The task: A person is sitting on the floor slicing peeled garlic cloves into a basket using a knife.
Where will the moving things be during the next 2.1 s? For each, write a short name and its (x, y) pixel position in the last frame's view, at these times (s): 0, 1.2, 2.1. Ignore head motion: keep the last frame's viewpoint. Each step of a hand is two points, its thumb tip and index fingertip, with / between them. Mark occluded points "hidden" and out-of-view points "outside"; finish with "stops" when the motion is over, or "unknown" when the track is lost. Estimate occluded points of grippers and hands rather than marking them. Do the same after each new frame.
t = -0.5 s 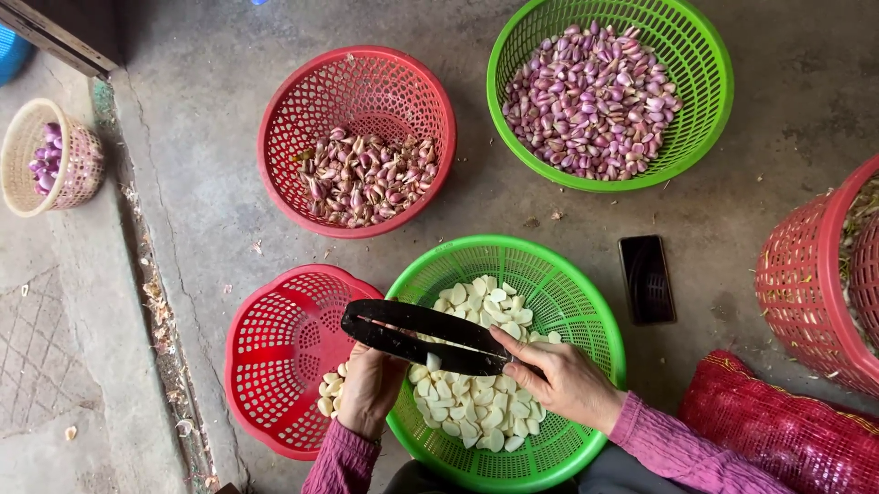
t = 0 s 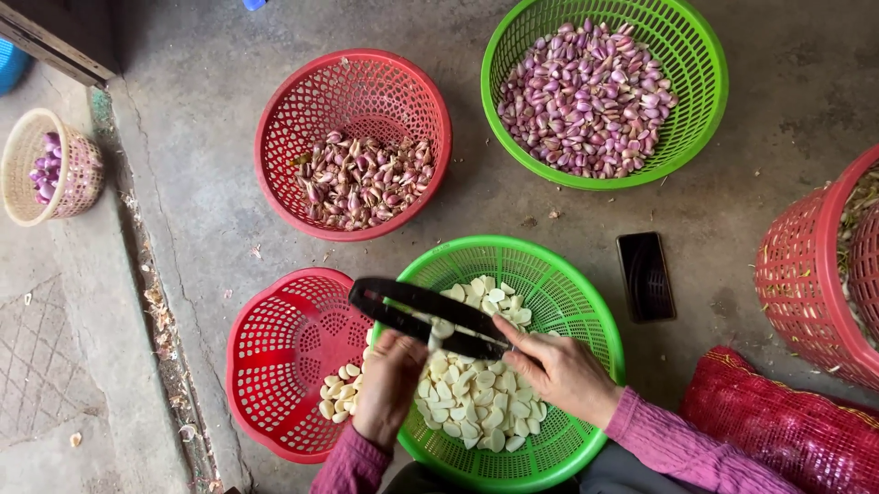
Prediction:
black slotted slicing knife: (431, 318) (450, 314) (450, 309)
left hand: (412, 339)/(414, 326) (426, 349)/(446, 358) (343, 339)/(345, 327)
right hand: (508, 354)/(496, 318) (526, 348)/(519, 311) (519, 353)/(514, 315)

